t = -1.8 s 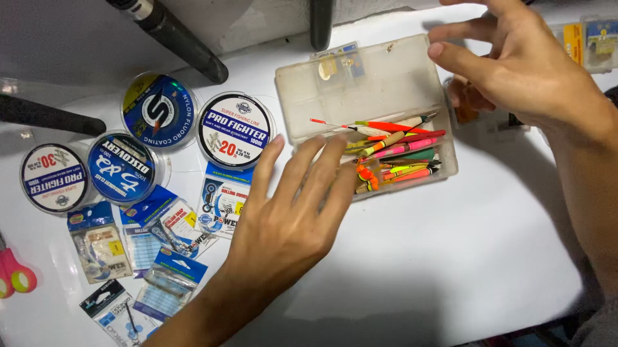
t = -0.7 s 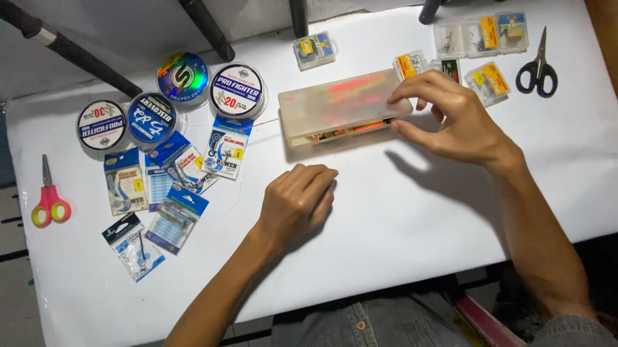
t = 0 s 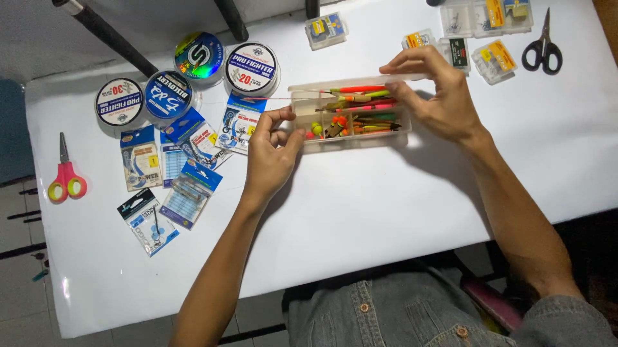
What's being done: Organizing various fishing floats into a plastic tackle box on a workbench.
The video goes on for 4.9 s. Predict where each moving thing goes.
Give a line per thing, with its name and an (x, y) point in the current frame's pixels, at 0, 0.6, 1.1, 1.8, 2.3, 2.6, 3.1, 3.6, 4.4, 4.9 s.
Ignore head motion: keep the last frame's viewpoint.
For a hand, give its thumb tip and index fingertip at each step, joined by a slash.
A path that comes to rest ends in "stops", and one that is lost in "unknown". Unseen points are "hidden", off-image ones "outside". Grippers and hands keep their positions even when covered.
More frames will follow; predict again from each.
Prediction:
translucent plastic tackle box: (351, 114) (351, 106) (357, 101) (355, 91) (343, 77) (323, 56) (343, 76) (354, 92) stops
yellow ball float: (317, 128) (317, 128) (317, 128) (317, 128) (317, 128) (317, 128) (317, 128) (317, 128) (323, 172) (324, 135)
pink ball float: (309, 135) (309, 135) (309, 135) (309, 135) (309, 135) (309, 135) (309, 135) (305, 157) (308, 138) (315, 136)
left hand: (301, 130)/(294, 117) (314, 149)/(291, 100) (315, 155)/(276, 92) (305, 145)/(302, 115) (298, 137)/(292, 99) (304, 110)/(277, 73) (303, 114)/(288, 83) (301, 138)/(300, 130) (307, 129)/(297, 122) (317, 143)/(321, 126)
right hand: (388, 85)/(394, 65) (330, 169)/(328, 96) (333, 155)/(321, 115) (327, 163)/(319, 127) (318, 174)/(317, 109) (331, 153)/(347, 74) (337, 161)/(344, 117) (335, 176)/(337, 123) (318, 171)/(320, 157) (327, 133)/(327, 126)

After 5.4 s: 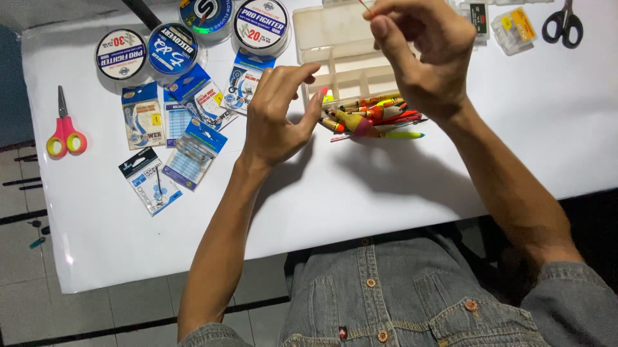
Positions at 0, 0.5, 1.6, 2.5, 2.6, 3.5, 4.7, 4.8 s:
fat yellow and pink float: (355, 123) (355, 123) (370, 80) hidden hidden (401, 60) stops
wooden float with long thin stem: (372, 12) (317, 38) (372, 61) (363, 63) (359, 63) (378, 40) (376, 19) (372, 13)
green float: hidden hidden hidden hidden hidden (425, 111) (414, 46) (409, 43)
small orange-tipped wooden float: hidden hidden (385, 122) (400, 67) (387, 63) (368, 67) stops
left hand: (319, 92)/(317, 68) (311, 92)/(313, 70) (348, 92)/(348, 75) (328, 61)/(341, 42) (313, 63)/(320, 57) (313, 36)/(318, 43) (291, 29)/(291, 40) (290, 25)/(292, 35)
right hand: (380, 17)/(375, 16) (297, 42)/(293, 40) (381, 127)/(381, 111) (382, 78)/(390, 62) (375, 72)/(378, 58) (412, 125)/(419, 113) (410, 62)/(404, 44) (397, 55)/(398, 38)

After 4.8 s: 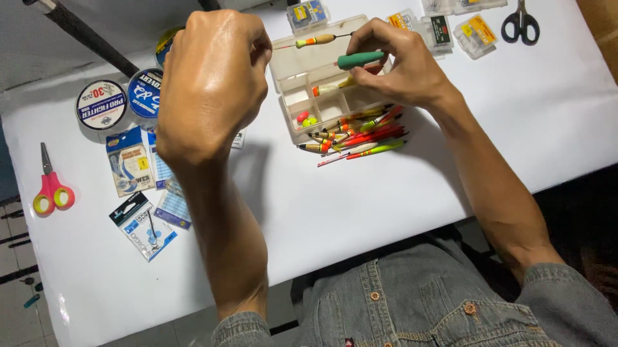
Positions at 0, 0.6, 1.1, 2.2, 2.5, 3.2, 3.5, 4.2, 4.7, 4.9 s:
wooden float with long thin stem: (317, 40) (315, 39) (328, 55) (334, 78) stops
green float: (359, 60) (340, 74) (336, 73) (345, 69) stops
small orange-tipped wooden float: (315, 147) (315, 147) (315, 147) (315, 147) (319, 143) (308, 102) (316, 95) (315, 97) (320, 100) (326, 87)
left hand: (245, 58)/(249, 67) (252, 52)/(257, 61) (276, 60)/(282, 67) (304, 71)/(310, 67) (295, 147)/(306, 143) (289, 103)/(291, 109) (293, 88)/(311, 93) (301, 93)/(304, 95) (318, 93)/(316, 95) (311, 82)/(312, 85)
right hand: (355, 70)/(352, 55) (361, 76)/(349, 70) (350, 89)/(341, 69) (365, 114)/(361, 96) (362, 143)/(364, 127) (335, 143)/(341, 130) (324, 139)/(330, 132) (321, 138)/(333, 131) (325, 131)/(327, 137) (328, 135)/(331, 130)

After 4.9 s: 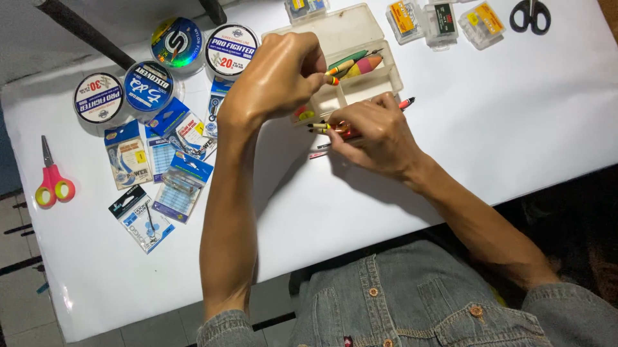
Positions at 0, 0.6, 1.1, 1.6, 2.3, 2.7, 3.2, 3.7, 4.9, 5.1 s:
small orange-tipped wooden float: (328, 79) (335, 91) (332, 91) (330, 90) (330, 90) (330, 90) (330, 90) (330, 90) (330, 90) hidden
small orange-tipped wooden float: (325, 127) (344, 83) (341, 92) (331, 101) (331, 101) (331, 101) (331, 101) (331, 101) (331, 101) hidden
left hand: (313, 74)/(314, 77) (327, 94)/(334, 91) (324, 88)/(330, 73) (331, 127)/(335, 129) (334, 129)/(340, 134) (308, 108)/(311, 110) (309, 105)/(311, 107) (304, 101)/(308, 100) (341, 133)/(351, 139) (320, 124)/(325, 131)
right hand: (330, 130)/(333, 125) (352, 91)/(351, 81) (353, 91)/(347, 75) (355, 132)/(352, 117) (349, 110)/(344, 95) (347, 117)/(347, 106) (338, 121)/(335, 117) (328, 117)/(334, 122) (365, 101)/(363, 99) (373, 119)/(371, 110)

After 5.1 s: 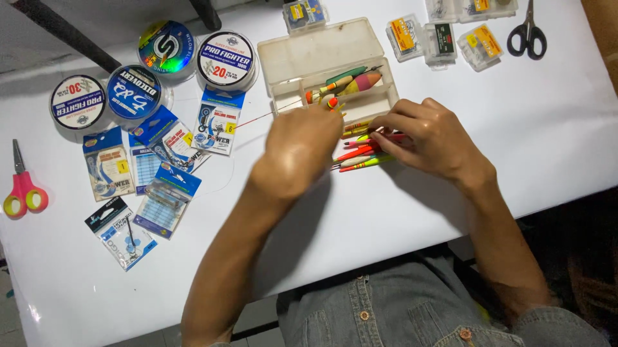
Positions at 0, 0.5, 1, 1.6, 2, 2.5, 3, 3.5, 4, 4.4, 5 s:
pink pencil float: hidden hidden (367, 150) (387, 134) (371, 139) (371, 93) (362, 90) (371, 91) stops
white pencil float: hidden hidden hidden hidden hidden (315, 160) (294, 95) (335, 82) (328, 81) stops
neon yellow pencil float: (367, 163) (367, 163) (367, 163) (367, 163) (367, 163) (367, 163) (367, 163) (376, 166) (374, 152) (407, 156) (348, 90)
red float with dark stem: hidden hidden hidden hidden hidden (355, 156) (355, 156) (355, 156) (366, 148) (357, 151) (294, 100)
left hand: (319, 136)/(324, 144) (307, 109)/(307, 115) (304, 125)/(297, 123) (341, 155)/(349, 156) (319, 159)/(325, 161) (274, 164)/(281, 170) (245, 114)/(252, 113) (299, 93)/(304, 81) (329, 155)/(336, 160) (316, 167)/(330, 154) (232, 120)/(249, 114)
right hand: (375, 136)/(373, 127) (374, 140)/(371, 129) (375, 110)/(362, 97) (403, 126)/(398, 120) (388, 139)/(387, 129) (385, 90)/(387, 87) (385, 88)/(383, 79) (387, 168)/(386, 149) (382, 156)/(387, 143) (427, 161)/(417, 154) (359, 103)/(351, 88)

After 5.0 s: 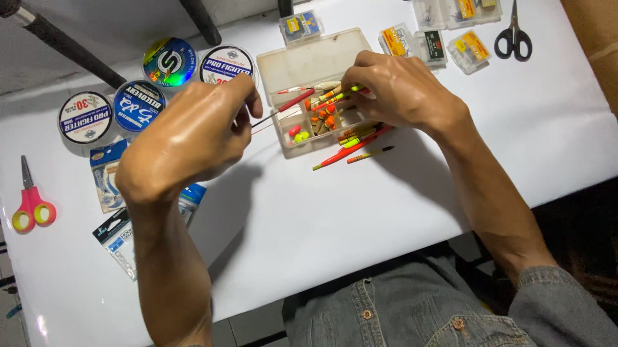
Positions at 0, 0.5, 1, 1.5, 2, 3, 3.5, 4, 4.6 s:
neon yellow pencil float: (345, 93) (348, 94) (362, 83) stops
red float with dark stem: (293, 101) (327, 84) (373, 86) stops
long orange pencil float: (346, 151) (346, 151) (346, 151) (350, 148) (323, 59) (366, 76) (365, 101) (369, 108) (358, 81)
left hand: (235, 122)/(251, 116) (261, 81)/(271, 83) (333, 115)/(337, 104) (315, 161)/(313, 165) (317, 103)/(326, 5) (345, 76)/(356, 30) (341, 94)/(344, 83) (333, 110)/(341, 105) (320, 93)/(327, 93)
right hand: (356, 106)/(347, 92) (367, 93)/(363, 82) (397, 127)/(396, 114) (385, 153)/(385, 143) (384, 159)/(385, 154) (386, 160)/(387, 156) (391, 152)/(391, 146) (389, 155)/(389, 147) (389, 149)/(392, 143)

